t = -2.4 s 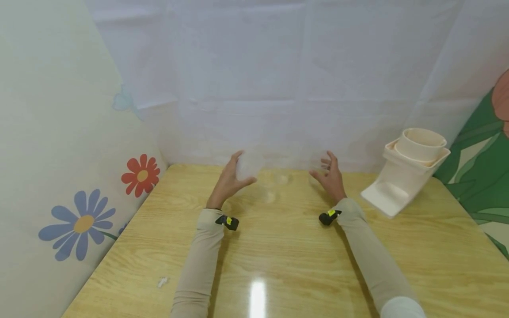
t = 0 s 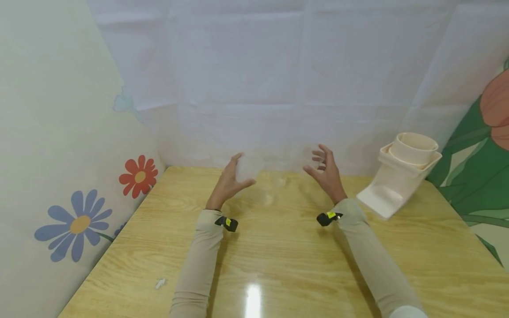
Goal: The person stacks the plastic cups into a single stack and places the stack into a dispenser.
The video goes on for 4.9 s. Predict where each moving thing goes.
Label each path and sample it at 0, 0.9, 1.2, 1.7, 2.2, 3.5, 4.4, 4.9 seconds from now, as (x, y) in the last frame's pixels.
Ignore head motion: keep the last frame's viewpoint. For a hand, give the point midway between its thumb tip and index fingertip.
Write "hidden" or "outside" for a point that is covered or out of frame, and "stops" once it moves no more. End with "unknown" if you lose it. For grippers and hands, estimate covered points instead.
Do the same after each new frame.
clear plastic cup: (308, 161) (306, 158) (306, 157) (305, 156) (304, 154) (297, 151) (291, 149) (286, 147)
right hand: (316, 156) (317, 151) (317, 150) (317, 148) (316, 146) (308, 144) (302, 141) (297, 140)

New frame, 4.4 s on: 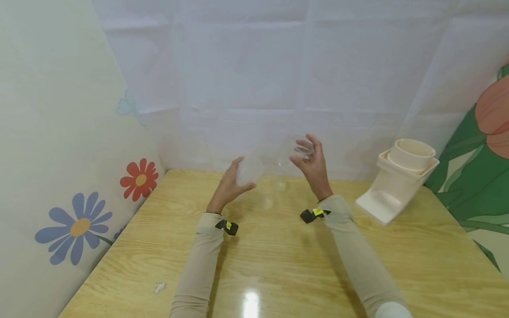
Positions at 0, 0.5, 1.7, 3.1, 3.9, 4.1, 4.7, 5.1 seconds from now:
clear plastic cup: (292, 153) (287, 151) (276, 152) (265, 154) (258, 156) (257, 155) (255, 157) (254, 160)
right hand: (303, 146) (298, 144) (288, 145) (274, 146) (266, 150) (265, 151) (263, 152) (262, 154)

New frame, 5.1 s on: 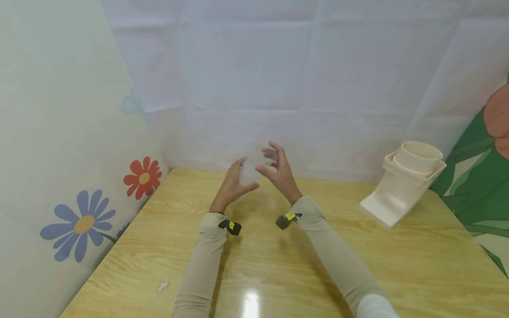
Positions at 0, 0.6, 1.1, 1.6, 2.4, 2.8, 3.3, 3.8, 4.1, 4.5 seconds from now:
right hand: (266, 154) (263, 157) (262, 159) (261, 162) (267, 162) (269, 161) (274, 158) (286, 155) (292, 156) (298, 156)

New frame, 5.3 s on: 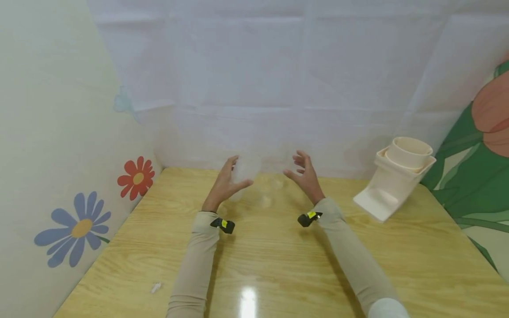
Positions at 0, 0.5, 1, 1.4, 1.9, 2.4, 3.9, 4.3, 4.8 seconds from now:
clear plastic cup: (280, 177) (280, 177) (280, 177) (280, 177) (280, 177) (279, 173) (286, 170) (291, 169) (294, 164)
right hand: (294, 160) (293, 166) (290, 167) (290, 168) (284, 169) (282, 169) (292, 165) (296, 164) (300, 159)

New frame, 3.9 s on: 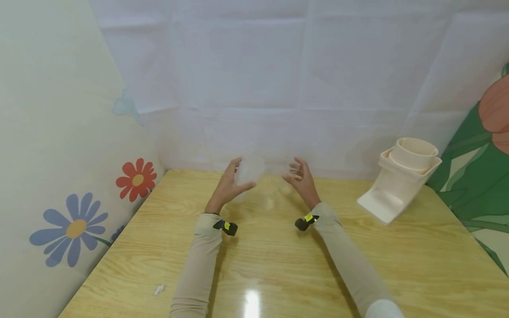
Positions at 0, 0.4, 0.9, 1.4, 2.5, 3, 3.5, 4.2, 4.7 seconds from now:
clear plastic cup: (287, 171) (292, 170) (295, 166) (296, 163) (297, 159) (296, 158) (293, 155) (287, 153) (281, 150)
right hand: (293, 167) (297, 165) (301, 160) (302, 157) (305, 153) (304, 152) (302, 149) (297, 146) (293, 145)

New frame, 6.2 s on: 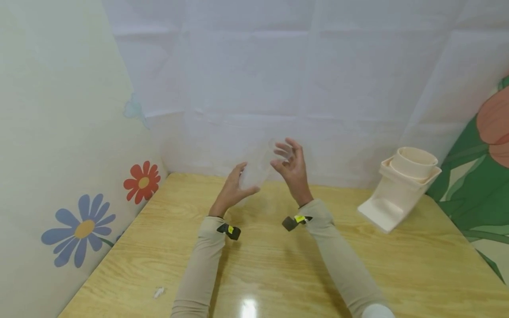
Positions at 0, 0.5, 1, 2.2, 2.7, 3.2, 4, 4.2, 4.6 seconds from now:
clear plastic cup: (271, 155) (267, 157) (265, 159) (262, 164) (260, 166) (258, 168) stops
right hand: (282, 150) (278, 151) (276, 153) (272, 159) (270, 161) (268, 164) (266, 167) (266, 167) (271, 166)

